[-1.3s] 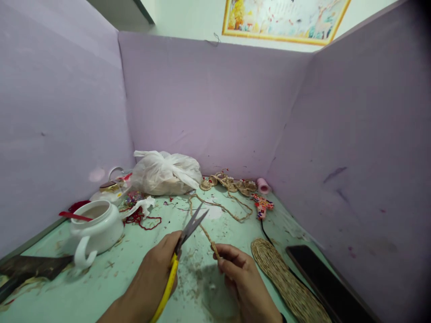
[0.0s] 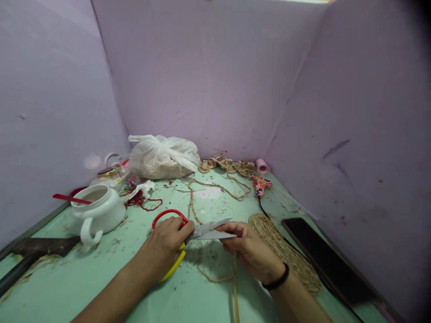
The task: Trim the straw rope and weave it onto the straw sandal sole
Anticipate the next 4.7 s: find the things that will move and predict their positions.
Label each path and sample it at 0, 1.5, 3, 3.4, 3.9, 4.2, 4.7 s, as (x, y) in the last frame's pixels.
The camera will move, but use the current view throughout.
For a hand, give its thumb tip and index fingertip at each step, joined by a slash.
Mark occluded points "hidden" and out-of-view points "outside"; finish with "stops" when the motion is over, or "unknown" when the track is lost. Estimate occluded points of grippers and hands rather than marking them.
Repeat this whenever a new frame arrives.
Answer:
scissors with red and yellow handles: (191, 234) (188, 230) (179, 220) (182, 221) (189, 230) stops
braided straw rope: (222, 240) (216, 237) (213, 233) (216, 227) (217, 234) stops
left hand: (177, 241)/(191, 234) (178, 236)/(192, 224) (167, 232)/(183, 219) (168, 235)/(184, 221) (177, 237)/(192, 226) (178, 236)/(192, 226) (179, 239)/(193, 232)
right hand: (223, 247)/(215, 233) (212, 235)/(206, 232) (213, 235)/(207, 229) (216, 228)/(213, 228) (216, 237)/(210, 224) (211, 237)/(206, 225) (209, 237)/(206, 227)

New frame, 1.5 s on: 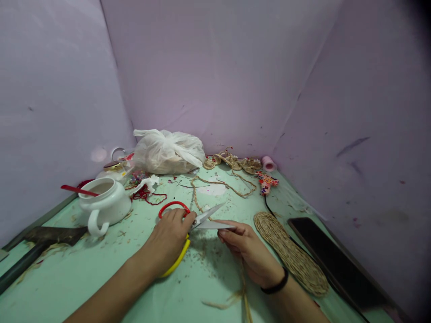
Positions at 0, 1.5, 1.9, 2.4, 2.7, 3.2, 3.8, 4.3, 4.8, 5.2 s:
scissors with red and yellow handles: (193, 225) (184, 215) (187, 216) (193, 226) (194, 227) (195, 228) (195, 230) (186, 219) (191, 224) (195, 228)
braided straw rope: (221, 233) (219, 230) (221, 224) (222, 230) (220, 231) (221, 232) (222, 231) (222, 227) (220, 226) (218, 228)
left hand: (182, 231)/(196, 219) (172, 227)/(188, 214) (172, 229)/(188, 216) (181, 232)/(196, 221) (183, 231)/(196, 221) (183, 234)/(197, 227) (182, 238)/(195, 231) (175, 229)/(190, 221) (179, 231)/(195, 220) (178, 232)/(197, 221)
right hand: (218, 232)/(211, 228) (218, 231)/(212, 225) (221, 224)/(218, 224) (222, 233)/(214, 220) (216, 233)/(211, 221) (214, 233)/(211, 223) (216, 232)/(213, 226) (224, 218)/(214, 225) (219, 225)/(215, 229) (216, 234)/(213, 226)

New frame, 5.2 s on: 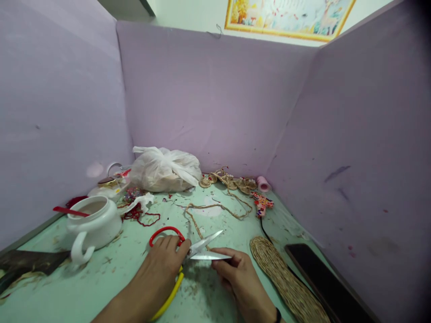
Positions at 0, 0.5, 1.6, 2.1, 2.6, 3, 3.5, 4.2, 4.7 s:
scissors with red and yellow handles: (188, 254) (188, 257) (177, 238) (182, 241) (182, 245) (185, 251) (184, 251) (177, 247) (172, 237)
braided straw rope: (213, 256) (210, 259) (213, 252) (217, 258) (225, 251) (233, 252) (234, 254) (231, 255) (210, 264)
left hand: (170, 259)/(191, 246) (175, 263)/(191, 255) (165, 256)/(181, 238) (166, 258)/(184, 240) (168, 258)/(186, 242) (172, 258)/(186, 247) (172, 257)/(186, 243) (177, 253)/(183, 246) (180, 245)/(181, 236)
right hand: (210, 262)/(207, 252) (212, 269)/(205, 257) (212, 258)/(213, 253) (218, 258)/(209, 253) (225, 256)/(221, 249) (230, 251)/(228, 241) (230, 248)/(228, 238) (229, 247)/(227, 239) (211, 271)/(208, 261)

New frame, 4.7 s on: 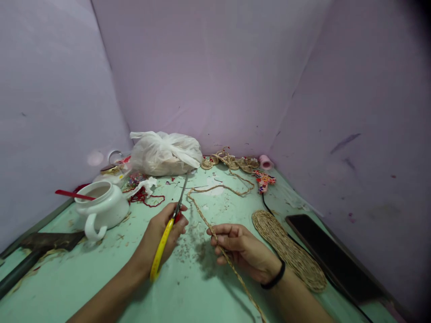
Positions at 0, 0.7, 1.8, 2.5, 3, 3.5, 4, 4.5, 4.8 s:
scissors with red and yellow handles: (176, 214) (192, 230) (186, 221) (203, 234) (195, 228) (194, 231) (190, 227) (194, 229) (194, 229)
braided straw rope: (213, 235) (217, 234) (202, 246) (213, 237) (216, 232) (215, 232) (217, 228) stops
left hand: (184, 221)/(185, 213) (182, 238)/(194, 223) (203, 232)/(197, 221) (209, 246)/(209, 230) (181, 236)/(197, 218) (181, 238)/(197, 223) (178, 238)/(192, 224) (180, 232)/(197, 218) (182, 232)/(198, 219)
right hand: (215, 240)/(211, 232) (218, 237)/(214, 226) (202, 258)/(198, 256) (212, 234)/(212, 231) (215, 234)/(212, 224) (214, 237)/(210, 230) (216, 234)/(212, 223) (218, 240)/(220, 217) (217, 240)/(221, 215)

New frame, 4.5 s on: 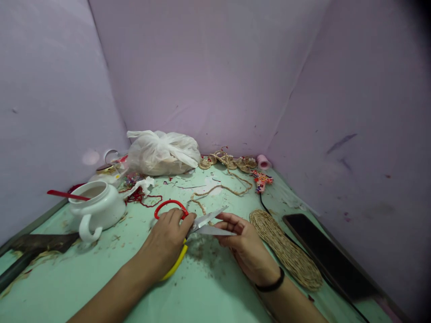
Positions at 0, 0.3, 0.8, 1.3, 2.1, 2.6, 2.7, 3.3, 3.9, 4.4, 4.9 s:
scissors with red and yellow handles: (192, 229) (192, 229) (193, 231) (179, 219) (199, 236) (190, 227) (193, 230) (192, 230) (191, 231) (184, 216) (190, 225)
braided straw rope: (215, 229) (215, 229) (216, 230) (209, 236) (210, 233) (220, 229) (220, 231) (220, 231) (220, 231) (221, 225) (223, 226)
left hand: (178, 232)/(195, 218) (179, 232)/(195, 219) (179, 239)/(194, 229) (190, 230)/(189, 222) (210, 255)/(208, 234) (177, 241)/(194, 222) (179, 240)/(195, 223) (180, 238)/(194, 225) (178, 240)/(193, 232) (171, 234)/(187, 218) (177, 237)/(192, 222)
right hand: (216, 240)/(218, 217) (215, 240)/(219, 215) (215, 239)/(217, 217) (209, 243)/(208, 225) (210, 233)/(210, 223) (214, 231)/(218, 230) (216, 230)/(216, 229) (217, 232)/(214, 226) (217, 234)/(216, 228) (217, 223)/(213, 221) (218, 227)/(216, 226)

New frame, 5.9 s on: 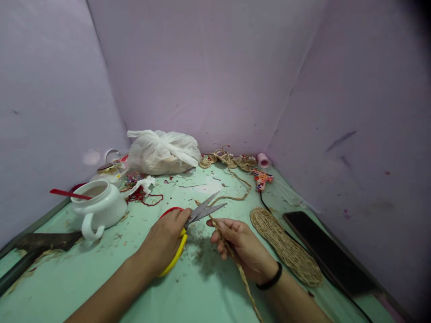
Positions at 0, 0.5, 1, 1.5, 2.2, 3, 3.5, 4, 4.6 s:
scissors with red and yellow handles: (188, 221) (187, 217) (188, 223) (187, 223) (170, 208) (173, 148) (181, 164) (182, 176) (194, 223)
braided straw rope: (220, 231) (215, 235) (228, 228) (229, 227) (223, 226) (207, 228) (204, 233) (209, 228) (218, 229)
left hand: (178, 234)/(193, 219) (176, 231)/(191, 212) (177, 232)/(191, 216) (175, 231)/(188, 215) (185, 210)/(180, 205) (192, 163)/(184, 151) (193, 176)/(188, 167) (183, 184)/(184, 184) (182, 231)/(197, 220)
right hand: (215, 221)/(208, 225) (212, 233)/(206, 224) (222, 221)/(221, 212) (223, 221)/(223, 211) (220, 225)/(221, 216) (209, 244)/(208, 231) (202, 236)/(198, 238) (207, 232)/(202, 229) (212, 233)/(209, 225)

